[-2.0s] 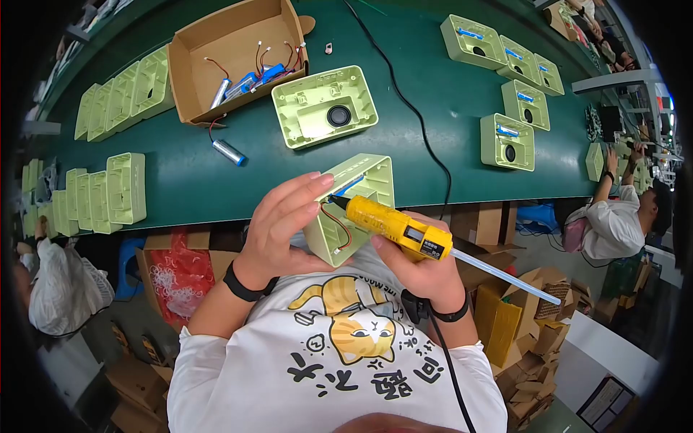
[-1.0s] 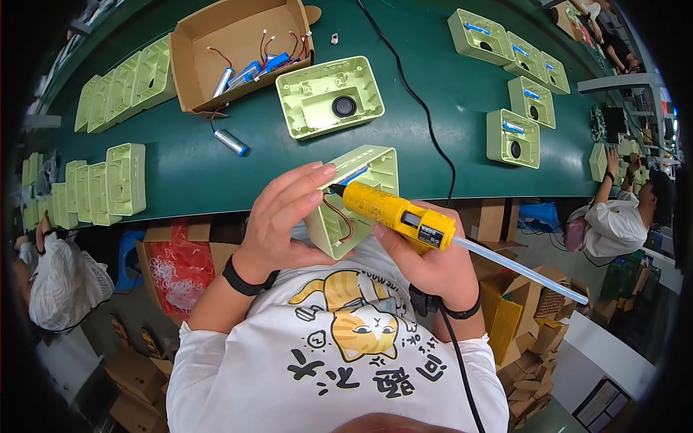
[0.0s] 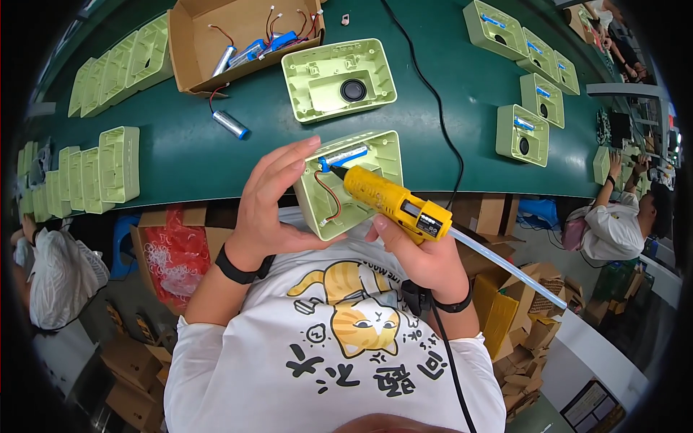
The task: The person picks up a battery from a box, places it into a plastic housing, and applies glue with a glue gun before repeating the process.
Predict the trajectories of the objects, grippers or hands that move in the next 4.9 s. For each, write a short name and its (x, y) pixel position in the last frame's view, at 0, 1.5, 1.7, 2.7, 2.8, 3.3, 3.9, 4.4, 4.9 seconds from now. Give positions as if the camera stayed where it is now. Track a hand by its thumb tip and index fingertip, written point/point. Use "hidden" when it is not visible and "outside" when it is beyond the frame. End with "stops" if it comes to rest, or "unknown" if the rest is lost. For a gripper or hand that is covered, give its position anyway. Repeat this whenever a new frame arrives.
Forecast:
yellow hot glue gun: (394, 201) (462, 227) (478, 232) (384, 169) (365, 157) (347, 141) (395, 156) (372, 177) (395, 173)
light green plastic housing: (350, 184) (446, 128) (477, 74) (512, 75) stops
light green plastic housing: (339, 79) (339, 79) (339, 79) (320, 152) (323, 157) (330, 162) stops
blue battery with wire: (230, 123) (230, 123) (230, 123) (230, 123) (230, 123) (236, 126) (237, 147) stops
left hand: (340, 229)/(310, 157) (410, 178)/(400, 83) (450, 96)/(457, 38) (307, 203)/(311, 192) (295, 194)/(295, 184) (230, 113)/(217, 117) (238, 125)/(214, 111) (245, 142)/(231, 114) (238, 141)/(215, 120)
right hand: (372, 225)/(367, 201) (455, 249)/(430, 244) (470, 255)/(446, 253) (375, 185)/(359, 172) (353, 177)/(344, 169) (340, 166)/(342, 163) (382, 175)/(377, 169) (373, 199)/(381, 197) (381, 190)/(379, 183)

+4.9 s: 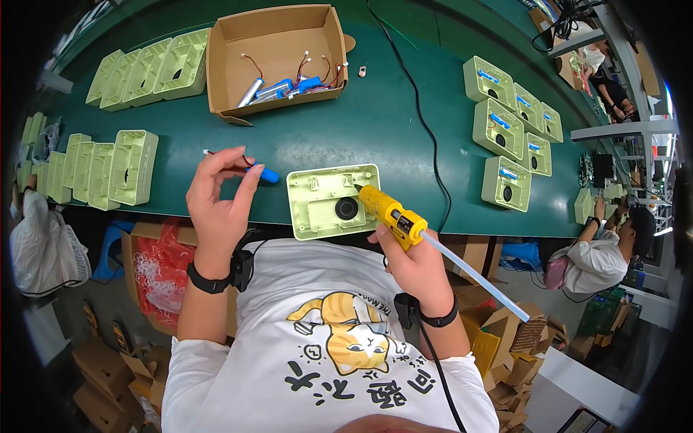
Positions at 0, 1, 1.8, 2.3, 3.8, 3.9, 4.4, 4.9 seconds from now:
yellow hot glue gun: (392, 214) (398, 220) (392, 222) (388, 221) (384, 228) (382, 228) (391, 243) (396, 244)
light green plastic housing: (335, 200) (335, 200) (335, 200) (336, 200) (346, 212) (350, 215) (360, 219) (361, 219)
blue battery with wire: (262, 173) (345, 182) (348, 184) (344, 181) (346, 192) (351, 192) (365, 195) (364, 197)
left hand: (257, 170)/(241, 147) (329, 189)/(330, 184) (323, 194)/(324, 189) (314, 176)/(315, 156) (326, 248)/(313, 180) (329, 249)/(317, 184) (339, 256)/(334, 210) (342, 255)/(337, 210)
right hand: (379, 229)/(377, 222) (384, 231)/(379, 219) (376, 236)/(373, 219) (374, 233)/(373, 222) (375, 246)/(377, 239) (371, 248)/(370, 241) (372, 261)/(372, 240) (376, 260)/(375, 238)

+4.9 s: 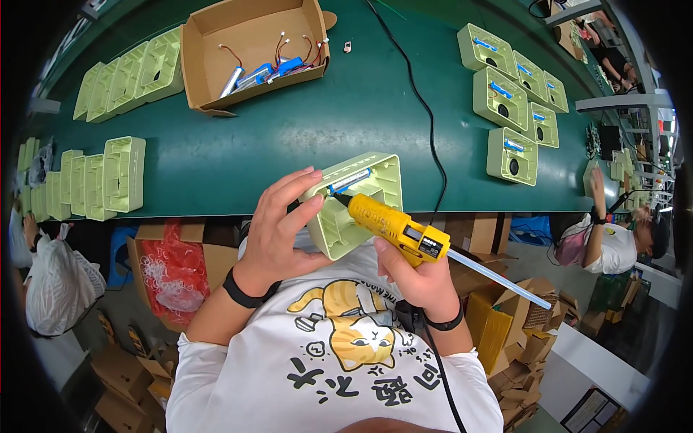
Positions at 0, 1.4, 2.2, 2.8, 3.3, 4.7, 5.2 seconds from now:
yellow hot glue gun: (396, 227) (481, 244) (464, 149) (458, 148) (457, 151) (368, 166) (401, 190)
light green plastic housing: (353, 205) (540, 161) stops
blue battery with wire: (350, 181) (541, 152) stops
light green plastic housing: (96, 186) (96, 186) (90, 187) (201, 243) (343, 187) stops
light green plastic housing: (123, 173) (123, 173) (134, 168) (226, 163) (334, 112) stops
blue battery with wire: hidden hidden hidden hidden hidden (224, 48) (262, 132)
left hand: (340, 242)/(326, 197) (486, 176)/(505, 138) (116, 189)/(104, 170) (197, 203)/(198, 195) (272, 78)/(271, 70) (226, 56)/(217, 48) (265, 139)/(259, 123)
right hand: (376, 246)/(374, 222) (471, 256)/(456, 251) (458, 158)/(444, 156) (452, 153)/(439, 152) (449, 157)/(436, 155) (359, 188)/(359, 191) (388, 206)/(384, 198)

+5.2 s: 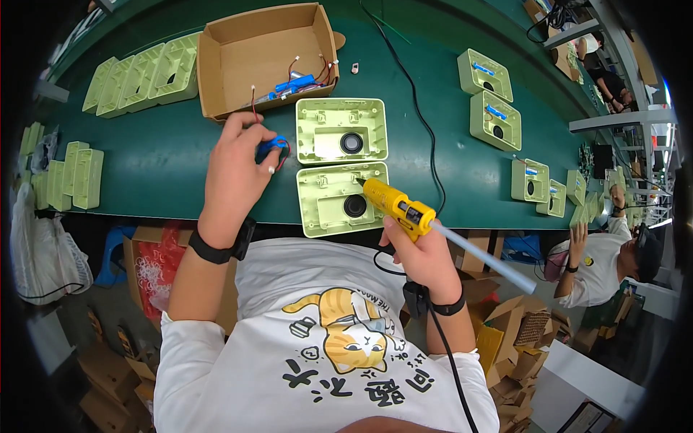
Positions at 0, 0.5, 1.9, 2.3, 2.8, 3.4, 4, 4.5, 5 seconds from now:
yellow hot glue gun: (398, 207) (402, 215) (402, 216) (408, 225) (396, 226) (401, 231) (413, 233) (390, 236) (391, 240)
light green plastic housing: (343, 199) (343, 199) (343, 199) (343, 199) (356, 202) (352, 212) (353, 218) (354, 220) (362, 220)
blue battery with wire: (272, 144) (311, 175) (343, 182) (355, 185) (350, 183) (345, 195) (350, 199) (349, 197) (356, 198)
left hand: (274, 151)/(270, 135) (314, 184)/(308, 162) (336, 199)/(331, 192) (342, 203)/(342, 196) (331, 204)/(335, 186) (326, 247)/(338, 200) (326, 252)/(337, 205) (328, 260)/(331, 213) (333, 256)/(332, 208)
right hand: (386, 221)/(382, 214) (388, 232)/(393, 232) (389, 230)/(389, 223) (392, 238)/(390, 228) (383, 238)/(388, 234) (387, 246)/(385, 240) (397, 247)/(393, 232) (378, 255)/(377, 244) (375, 261)/(374, 247)

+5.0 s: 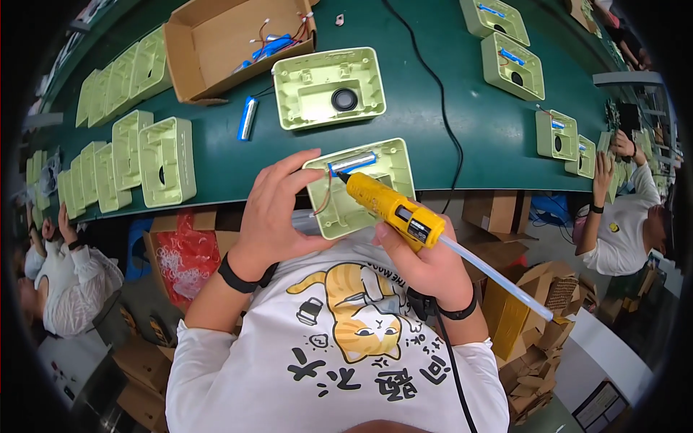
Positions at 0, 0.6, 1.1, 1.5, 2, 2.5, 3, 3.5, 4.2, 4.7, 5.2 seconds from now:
yellow hot glue gun: (395, 209) (363, 199) (393, 195) (390, 196) (387, 199) (397, 193) (398, 190) (394, 189) (387, 189) (392, 191) (397, 194)
light green plastic housing: (360, 188) (335, 185) (356, 184) (353, 187) (355, 188) (360, 184) (362, 186) stops
blue battery with wire: (352, 163) (335, 167) (352, 162) (349, 164) (351, 164) (356, 159) stops
left hand: (334, 230)/(324, 179) (316, 224)/(310, 177) (331, 221)/(327, 169) (326, 223)/(325, 180) (330, 224)/(317, 195) (335, 205)/(318, 183) (328, 185)/(322, 184) (331, 184)/(321, 190) (328, 182)/(322, 187) (330, 183)/(323, 187) (329, 184)/(319, 178)
right hand: (377, 234)/(376, 218) (354, 223)/(354, 201) (377, 217)/(371, 197) (375, 217)/(369, 201) (372, 224)/(371, 213) (378, 216)/(375, 191) (380, 212)/(378, 191) (376, 211)/(374, 190) (371, 213)/(375, 196) (375, 213)/(379, 200) (380, 213)/(384, 197)

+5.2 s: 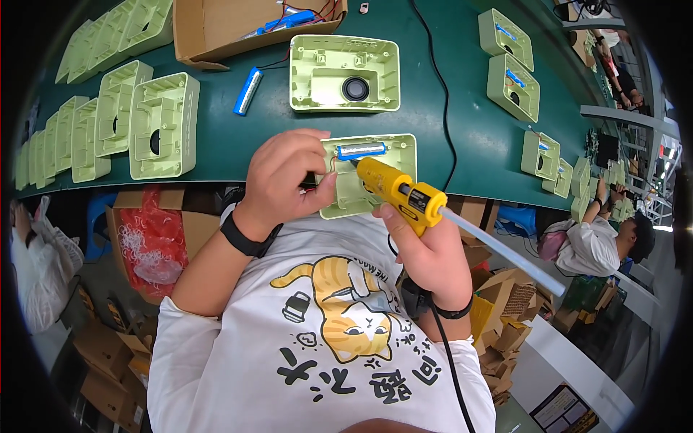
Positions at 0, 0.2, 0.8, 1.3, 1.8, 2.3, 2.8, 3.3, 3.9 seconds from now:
yellow hot glue gun: (400, 192) (400, 186) (490, 241) (473, 208) (379, 158) (388, 161) (410, 185) (398, 193) (409, 189)
light green plastic housing: (367, 175) (366, 175) (490, 152) (514, 151) stops
light green plastic housing: (344, 74) (344, 74) (344, 74) (349, 111) (351, 167) stops
blue battery with wire: (361, 150) (366, 151) (488, 139) (516, 140) stops
blue battery with wire: (248, 91) (248, 91) (248, 91) (248, 91) (248, 91) (260, 91) (266, 130) (342, 150) (351, 146)
left hand: (330, 173)/(322, 165) (335, 182)/(321, 143) (462, 176)/(484, 129) (324, 159)/(335, 134) (267, 131)/(267, 106) (259, 94)/(259, 74) (269, 130)/(252, 116) (343, 164)/(323, 159) (352, 161)/(325, 157)
right hand: (383, 209)/(384, 192) (389, 207)/(382, 189) (484, 263)/(461, 260) (467, 224)/(446, 220) (365, 180)/(358, 172) (378, 184)/(369, 178) (394, 204)/(389, 196) (386, 207)/(390, 198) (391, 204)/(391, 197)

